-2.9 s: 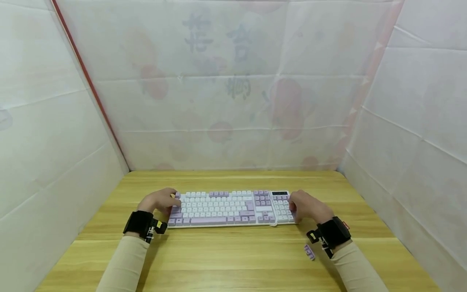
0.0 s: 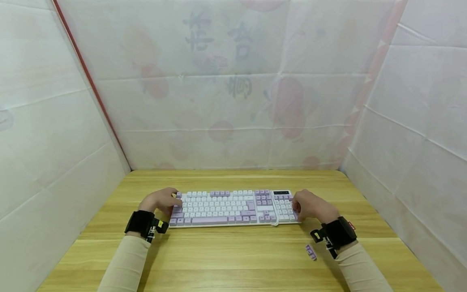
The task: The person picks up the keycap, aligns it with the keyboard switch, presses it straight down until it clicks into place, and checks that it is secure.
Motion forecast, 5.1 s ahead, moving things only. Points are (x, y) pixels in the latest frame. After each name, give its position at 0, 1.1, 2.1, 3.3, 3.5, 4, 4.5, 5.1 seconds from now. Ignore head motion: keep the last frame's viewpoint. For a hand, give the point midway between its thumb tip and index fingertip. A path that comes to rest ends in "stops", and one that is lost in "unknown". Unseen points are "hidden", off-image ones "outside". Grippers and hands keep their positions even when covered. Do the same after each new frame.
long purple keycap: (311, 252) (311, 252) (311, 252) (311, 252) (311, 252) (313, 252) (309, 245) (303, 238)
right hand: (301, 220) (301, 214) (303, 230) (309, 245) (310, 246) (311, 248) (307, 244) (308, 248)

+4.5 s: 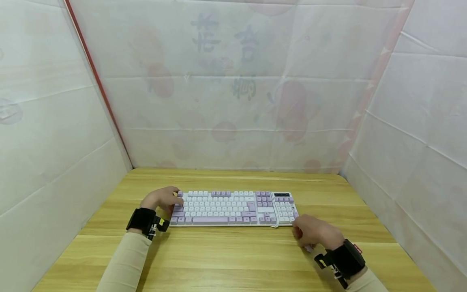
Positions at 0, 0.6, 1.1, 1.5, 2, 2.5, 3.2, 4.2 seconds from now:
long purple keycap: (308, 247) (303, 241) (299, 240) (298, 239) (293, 235) (295, 229) (293, 233) (293, 236)
right hand: (306, 246) (308, 250) (304, 246) (303, 245) (298, 242) (296, 239) (296, 241) (299, 243)

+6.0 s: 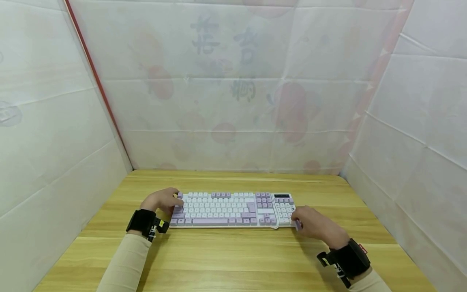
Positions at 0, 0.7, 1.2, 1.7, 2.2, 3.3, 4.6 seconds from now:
long purple keycap: (298, 225) (299, 221) (299, 218) (299, 217) (300, 215) (300, 214) (298, 211)
right hand: (302, 232) (300, 226) (299, 223) (300, 221) stops

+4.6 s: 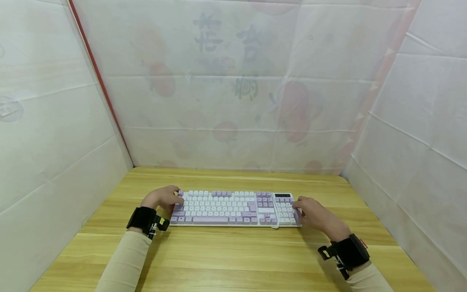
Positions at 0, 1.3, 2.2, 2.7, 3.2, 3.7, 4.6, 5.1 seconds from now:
right hand: (300, 218) (301, 213) (303, 212) (302, 210) (301, 209) (300, 209) stops

